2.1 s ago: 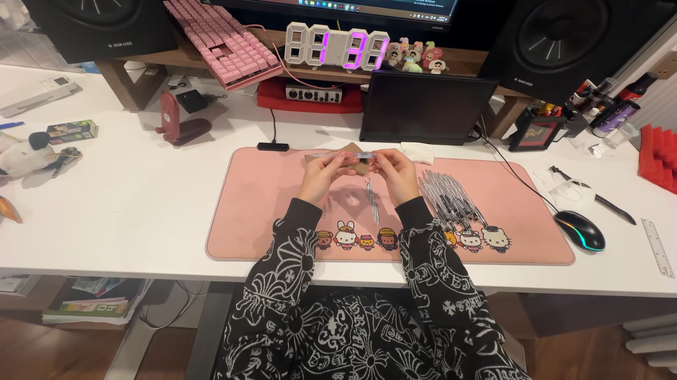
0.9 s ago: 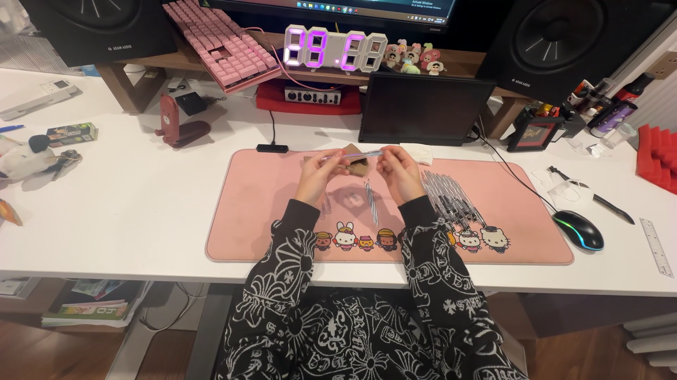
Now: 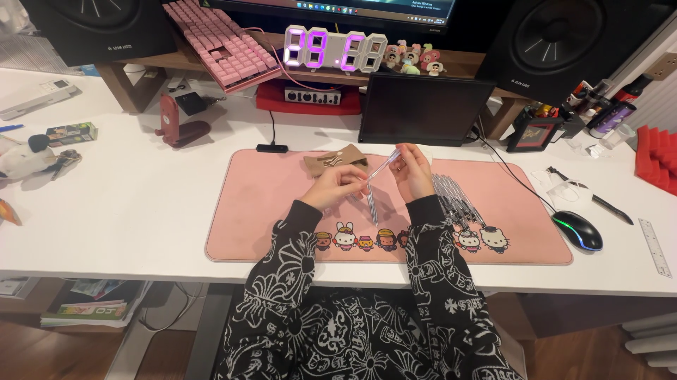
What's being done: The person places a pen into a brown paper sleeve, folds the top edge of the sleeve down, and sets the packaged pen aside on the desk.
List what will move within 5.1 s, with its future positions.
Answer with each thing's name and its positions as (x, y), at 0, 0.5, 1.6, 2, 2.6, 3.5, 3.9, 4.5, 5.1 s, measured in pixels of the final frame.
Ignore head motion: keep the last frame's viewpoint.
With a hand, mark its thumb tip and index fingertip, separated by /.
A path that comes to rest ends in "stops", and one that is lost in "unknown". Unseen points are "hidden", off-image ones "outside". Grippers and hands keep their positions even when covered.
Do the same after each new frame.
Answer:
clear pen barrel: (348, 196) (329, 199) hidden hidden hidden (291, 197) stops
white pen refill: (381, 168) (358, 160) hidden hidden (308, 131) (348, 136) (362, 138) stops
brown cloth with logo: (336, 159) (336, 159) (336, 159) (336, 159) (330, 160) (352, 150) (353, 146) (348, 152) (351, 151)
left hand: (367, 186)/(371, 177) (357, 173)/(357, 165) (300, 182)/(289, 184) (322, 166)/(316, 168) (313, 154)/(321, 159) (342, 161)/(346, 173) (360, 164)/(362, 175) (351, 167)/(352, 162) (351, 165)/(352, 162)
right hand: (402, 146)/(397, 144) (382, 159)/(378, 161) (372, 193)/(383, 192) (378, 178)/(382, 179) (330, 150)/(335, 145) (360, 137)/(359, 135) (359, 148)/(356, 146) (352, 151)/(348, 154) (353, 150)/(351, 153)

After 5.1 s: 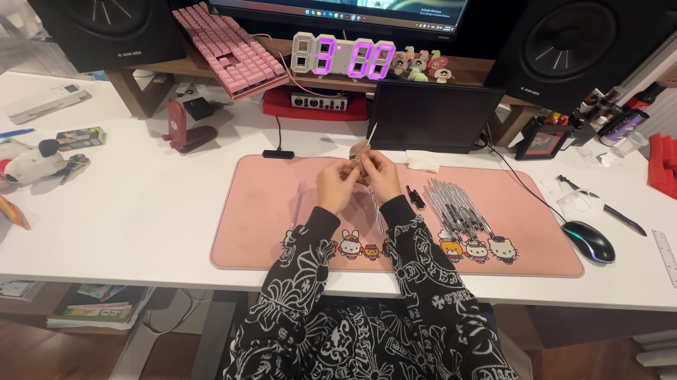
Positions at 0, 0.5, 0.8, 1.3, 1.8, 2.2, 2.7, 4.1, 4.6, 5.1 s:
white pen refill: (369, 141) (372, 147) (368, 143) (370, 163) (369, 151) (363, 168) (363, 165) (341, 154) (365, 154) (364, 169)
left hand: (358, 171)/(359, 167) (363, 174)/(366, 176) (357, 169)/(360, 169) (365, 177)/(368, 180) (363, 170)/(364, 171) (364, 173)/(365, 174) (361, 171)/(364, 172) (338, 153)/(343, 151) (361, 167)/(364, 172) (365, 172)/(367, 174)
right hand: (361, 155)/(358, 158) (370, 150)/(366, 154) (363, 153)/(358, 157) (377, 145)/(371, 148) (368, 151)/(365, 155) (378, 147)/(373, 150) (381, 144)/(375, 145) (372, 149)/(370, 149) (363, 155)/(360, 154) (377, 148)/(373, 150)

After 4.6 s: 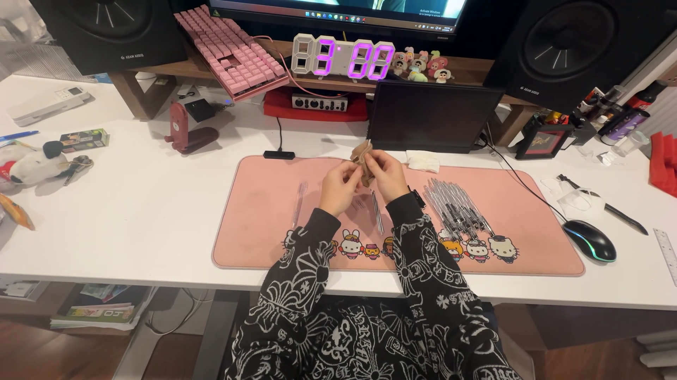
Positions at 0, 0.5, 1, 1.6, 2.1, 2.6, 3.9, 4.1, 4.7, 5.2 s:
white pen refill: (365, 154) (364, 170) (364, 156) (363, 171) (361, 165) (363, 169) (344, 160) (350, 173) (363, 171) (350, 167)
left hand: (361, 168)/(364, 172) (365, 172)/(366, 174) (359, 167)/(363, 171) (365, 173)/(367, 175) (360, 169)/(363, 172) (363, 173)/(366, 174) (334, 152)/(341, 154) (349, 161)/(354, 166) (362, 173)/(365, 175) (350, 165)/(355, 169)
right hand: (363, 155)/(360, 154) (376, 149)/(372, 150) (373, 151)/(371, 150) (376, 149)/(373, 148) (372, 153)/(370, 151) (369, 155)/(367, 155) (366, 155)/(367, 158) (366, 155)/(366, 157) (372, 153)/(370, 155) (383, 150)/(385, 146)

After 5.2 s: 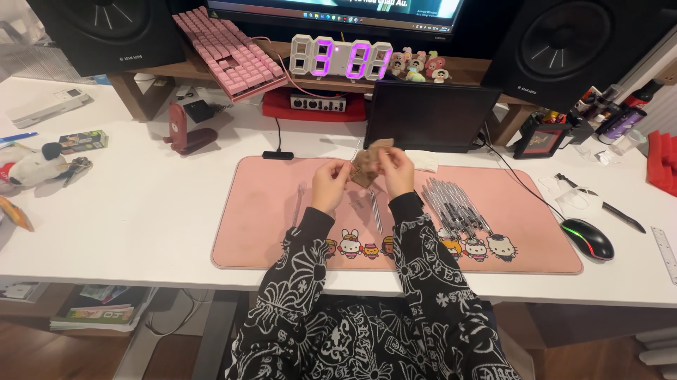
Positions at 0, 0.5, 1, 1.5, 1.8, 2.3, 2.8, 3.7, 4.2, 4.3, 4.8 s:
clear pen barrel: (298, 204) (298, 204) hidden hidden hidden hidden (308, 175) (346, 193) stops
white pen refill: (348, 168) (352, 164) (378, 155) (402, 145) (402, 144) (402, 144) (403, 145) (387, 146) (385, 148) (382, 151) (372, 156)
brown cloth with logo: (368, 164) (344, 167) stops
left hand: (348, 165)/(354, 169) (352, 165)/(353, 167) (313, 164)/(310, 166) (303, 185)/(296, 188) (301, 183)/(296, 187) (311, 184)/(302, 184) (310, 172)/(306, 173) (352, 176)/(362, 173) stops
right hand: (381, 150)/(383, 146) (355, 168)/(347, 160) (383, 151)/(377, 146) (396, 149)/(418, 126) (398, 149)/(418, 127) (397, 149)/(418, 127) (397, 149)/(417, 127) (388, 148)/(409, 125) (386, 149)/(406, 126) (384, 149)/(404, 125) (371, 157)/(387, 130)

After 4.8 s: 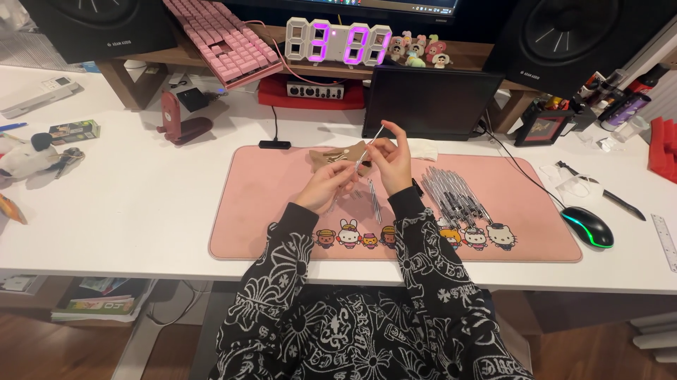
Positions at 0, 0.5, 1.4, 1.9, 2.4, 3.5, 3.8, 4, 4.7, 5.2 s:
clear pen barrel: (346, 186) (348, 186) (343, 182) (336, 182) (288, 155) hidden hidden (285, 195) stops
white pen refill: (369, 147) (351, 178) (344, 179) (337, 179) (288, 155) hidden hidden (284, 193) stops
black pen cap: hidden hidden hidden hidden hidden (406, 171) (390, 154) (369, 160) (302, 134) (330, 140)
left hand: (353, 168)/(362, 165) (354, 166)/(359, 159) (350, 159)/(354, 155) (342, 155)/(345, 149) (293, 151)/(289, 141) (296, 168)/(288, 163) (329, 152)/(327, 150) (364, 174)/(358, 167) (304, 147)/(302, 147) (326, 149)/(331, 155)
right hand: (368, 147)/(385, 120) (359, 152)/(359, 143) (350, 157)/(347, 149) (347, 163)/(340, 146) (394, 153)/(394, 150) (408, 174)/(410, 175) (390, 158)/(394, 155) (369, 159)/(370, 149) (314, 166)/(320, 160) (354, 131)/(354, 129)

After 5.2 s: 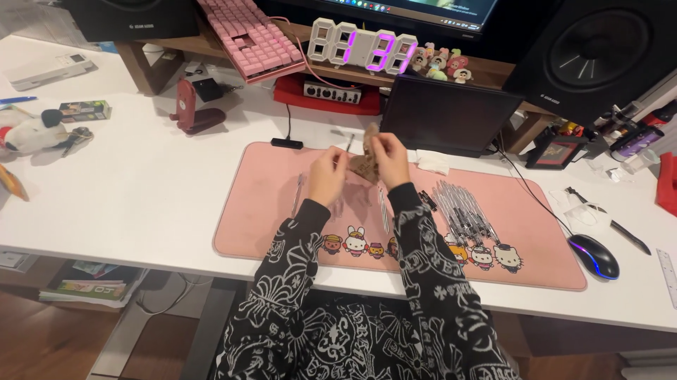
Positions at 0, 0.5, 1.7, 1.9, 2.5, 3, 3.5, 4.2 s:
brown cloth with logo: (367, 156) (385, 154) (382, 160) stops
black pen cap: (349, 145) (372, 156) stops
left hand: (344, 154)/(348, 160) (372, 162)/(374, 164) (367, 158)/(369, 164) stops
right hand: (373, 138)/(373, 136) (382, 149)/(381, 145) (380, 149)/(377, 157) (382, 148)/(376, 152) (381, 149)/(379, 156) (388, 145)/(383, 147) (385, 145)/(382, 146) (379, 151)/(374, 156)

